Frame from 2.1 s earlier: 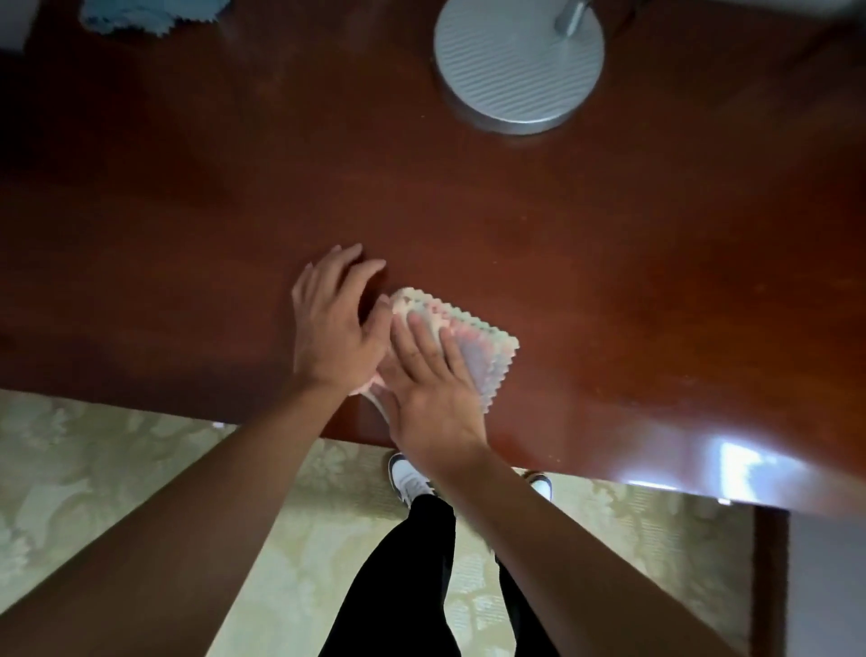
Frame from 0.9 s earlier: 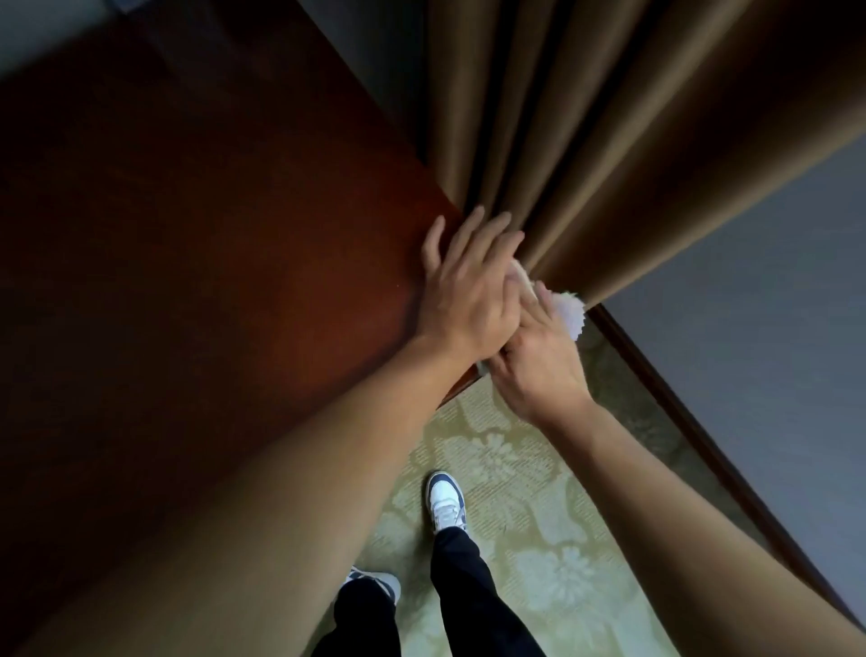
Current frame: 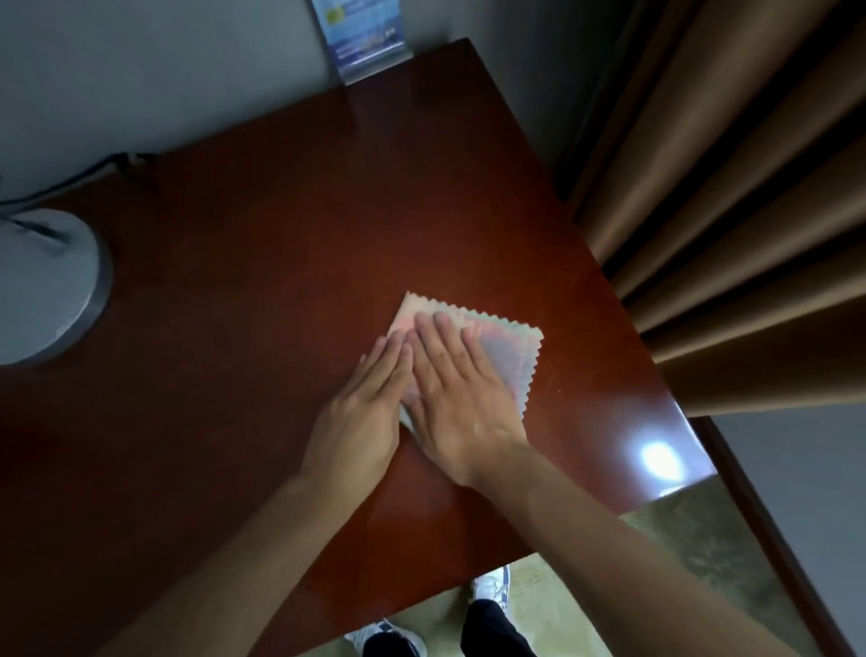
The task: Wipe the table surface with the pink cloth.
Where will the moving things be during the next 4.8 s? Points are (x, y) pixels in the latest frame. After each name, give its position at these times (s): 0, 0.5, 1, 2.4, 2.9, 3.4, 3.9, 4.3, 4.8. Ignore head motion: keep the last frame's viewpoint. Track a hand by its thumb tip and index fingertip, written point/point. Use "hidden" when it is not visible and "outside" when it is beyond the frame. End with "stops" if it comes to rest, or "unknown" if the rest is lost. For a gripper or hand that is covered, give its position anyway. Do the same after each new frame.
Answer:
pink cloth: (467, 363) (574, 350) (539, 298) (390, 290) (326, 381) outside outside outside outside
left hand: (394, 393)/(403, 354) (425, 306)/(421, 269) (378, 324)/(357, 289) (293, 375)/(271, 329) (93, 601)/(84, 559) outside outside outside outside
right hand: (409, 388)/(418, 334) (538, 358)/(553, 316) (503, 305)/(504, 271) (342, 325)/(329, 297) (234, 438)/(244, 393) outside outside outside outside

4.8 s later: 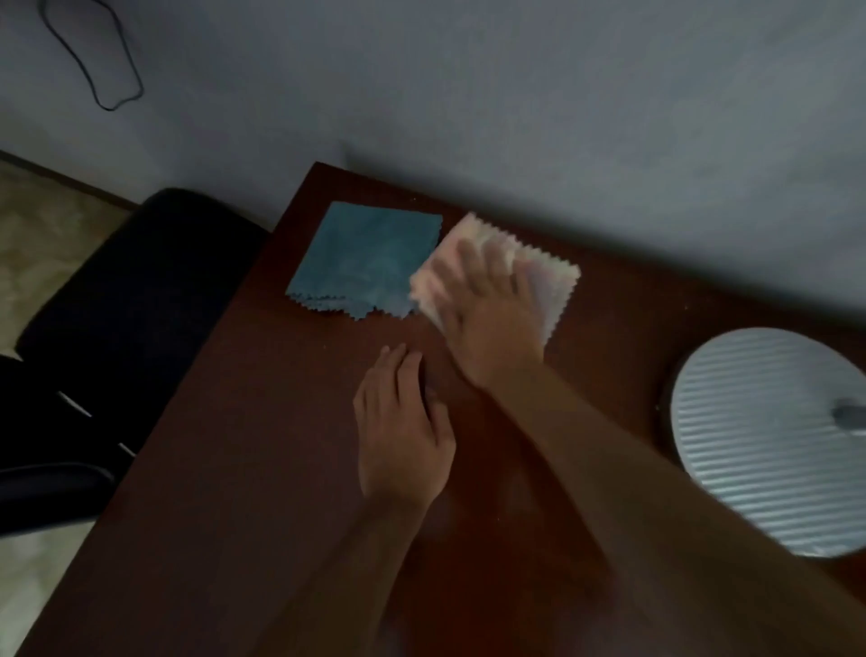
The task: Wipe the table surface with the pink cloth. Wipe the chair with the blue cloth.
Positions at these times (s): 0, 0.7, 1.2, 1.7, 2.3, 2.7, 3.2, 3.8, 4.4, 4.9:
pink cloth: (495, 282) (597, 312) (568, 433) (573, 448) (551, 458) stops
blue cloth: (365, 257) (365, 257) (365, 257) (358, 310) (32, 593) hidden hidden hidden outside outside
left hand: (422, 392)/(411, 358) (421, 392)/(413, 365) (404, 370)/(390, 327) (383, 350)/(379, 326) outside unknown
right hand: (448, 295)/(448, 262) (549, 317)/(549, 287) (521, 459)/(516, 409) (509, 456)/(484, 440) (63, 623)/outside unknown

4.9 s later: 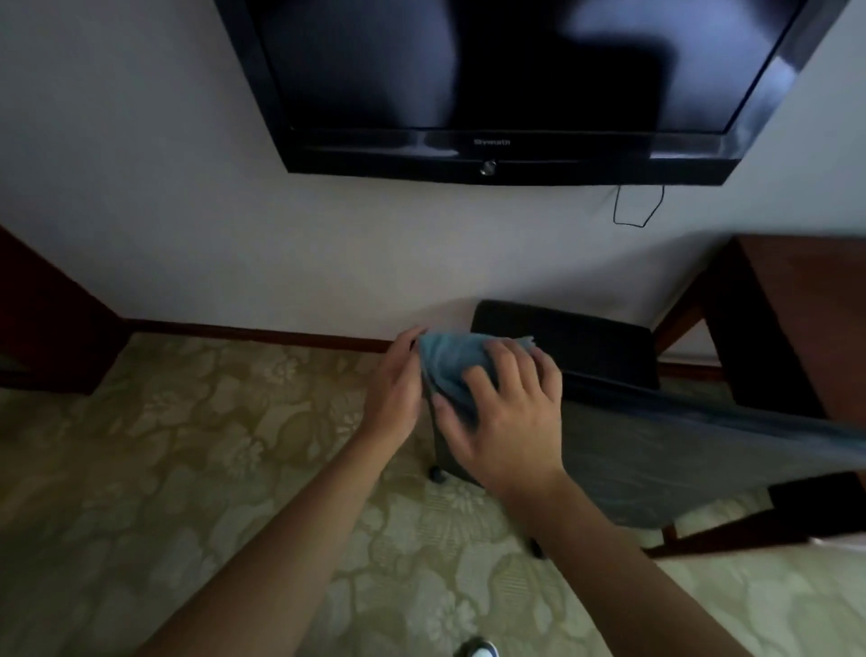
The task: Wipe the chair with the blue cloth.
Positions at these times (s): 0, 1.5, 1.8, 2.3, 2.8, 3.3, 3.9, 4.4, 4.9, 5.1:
blue cloth: (471, 371) outside outside outside (841, 454) (848, 461) (664, 451) (664, 451) (586, 425) (542, 404)
left hand: (423, 340)/(439, 330) (663, 413)/(623, 401) (639, 410)/(602, 392) (626, 405)/(619, 377) (660, 440)/(669, 400) (678, 427)/(678, 390) (636, 428)/(659, 389) (563, 412)/(564, 364) (472, 373)/(457, 331) (455, 367)/(451, 334)
right hand: (449, 391)/(472, 379) outside outside (847, 442)/outside (811, 448)/outside (828, 451)/outside (609, 431)/(645, 415) (635, 432)/(679, 420) (567, 411)/(577, 395) (513, 395)/(521, 378)

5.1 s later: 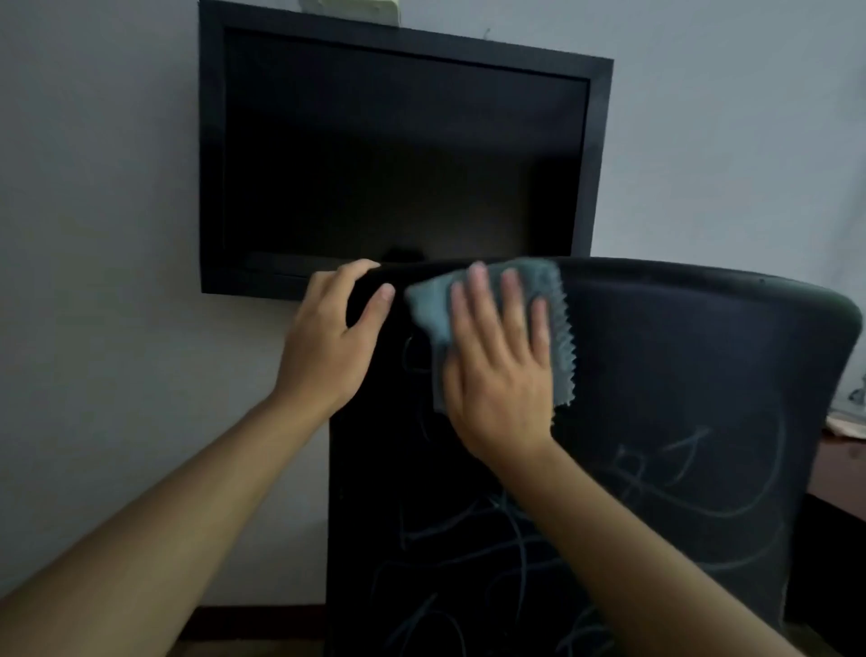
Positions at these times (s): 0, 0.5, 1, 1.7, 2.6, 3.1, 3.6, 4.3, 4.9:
blue cloth: (492, 336) (438, 369) (405, 440) (373, 516) outside outside (409, 544) (425, 532) (475, 531)
left hand: (385, 285)/(380, 263) (366, 299)/(359, 268) (338, 414)/(343, 410) (343, 405)/(339, 422) (335, 522)/(341, 536) (331, 529)/(345, 536) (334, 525)/(345, 531) (330, 526)/(339, 525) (398, 512)/(389, 442)
right hand: (456, 344)/(463, 283) (404, 396)/(390, 338) (377, 466)/(352, 441) (356, 533)/(330, 490) outside outside (393, 560)/(381, 533) (408, 563)/(388, 532) (468, 556)/(439, 528)

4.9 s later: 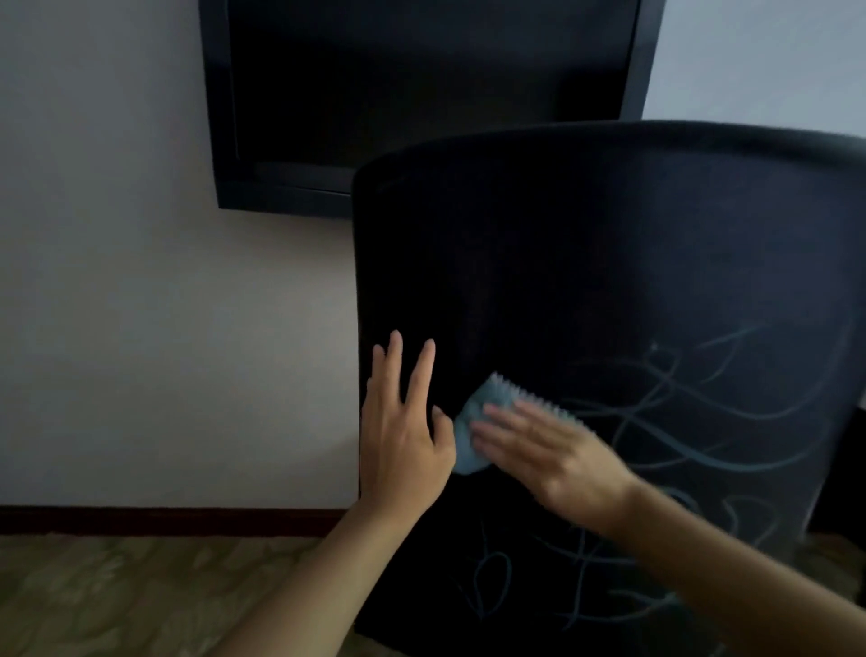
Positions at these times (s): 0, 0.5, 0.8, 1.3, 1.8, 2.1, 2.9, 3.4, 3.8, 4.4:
blue cloth: (511, 425) (556, 436) (636, 354) (712, 363) (801, 308) (763, 400) (847, 308) (537, 366) (624, 395) (593, 516)
left hand: (434, 409)/(425, 341) (463, 413)/(465, 337) (550, 400)/(562, 331) (625, 378)/(670, 298) (682, 361)/(739, 286) (729, 364)/(775, 301) (685, 385)/(735, 317) (500, 395)/(489, 323) (543, 418)/(555, 362) (561, 453)/(592, 407)
right hand: (505, 448)/(476, 423) (552, 454)/(523, 431) (612, 385)/(596, 350) (687, 394)/(671, 356) (779, 336)/(784, 292) (730, 425)/(730, 378) (805, 325)/(838, 280) (501, 409)/(491, 365) (627, 427)/(600, 378) (577, 542)/(568, 494)

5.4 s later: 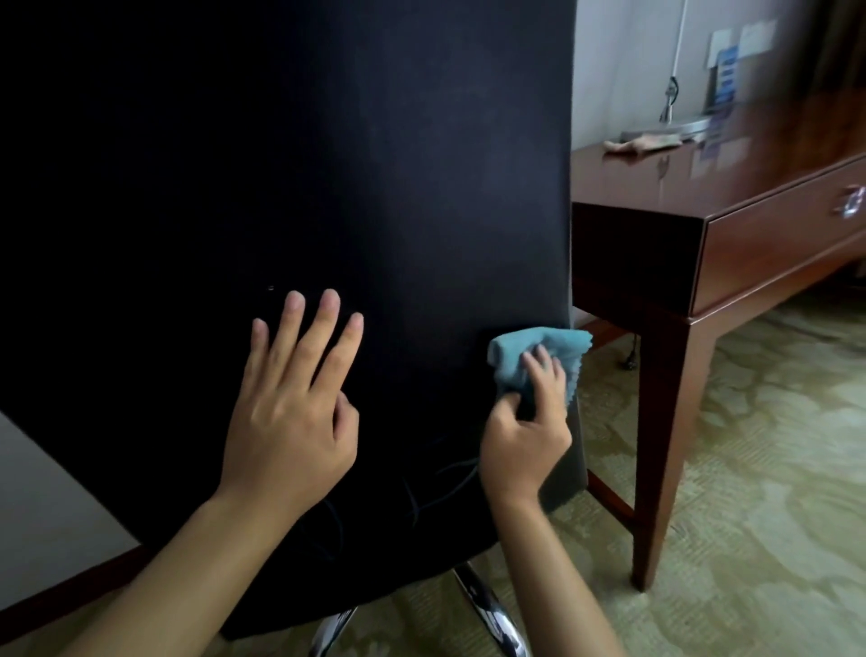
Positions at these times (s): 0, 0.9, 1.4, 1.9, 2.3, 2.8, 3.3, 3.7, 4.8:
blue cloth: (539, 366) (541, 390) (459, 455) (493, 473) (364, 519) (342, 537) (301, 549) (249, 590) (391, 503)
left hand: (332, 390)/(347, 310) (341, 392)/(361, 313) (355, 413)/(396, 344) (359, 417)/(402, 350) (289, 464)/(308, 393) (205, 484)/(143, 437) (153, 521)/(92, 495) (167, 554)/(181, 532) (316, 505)/(336, 513)
right hand: (515, 394)/(525, 352) (516, 409)/(546, 369) (456, 485)/(457, 440) (469, 498)/(485, 452) (349, 552)/(339, 503) (355, 574)/(308, 544) (313, 587)/(261, 557) (238, 651)/(188, 626) (368, 558)/(343, 507)

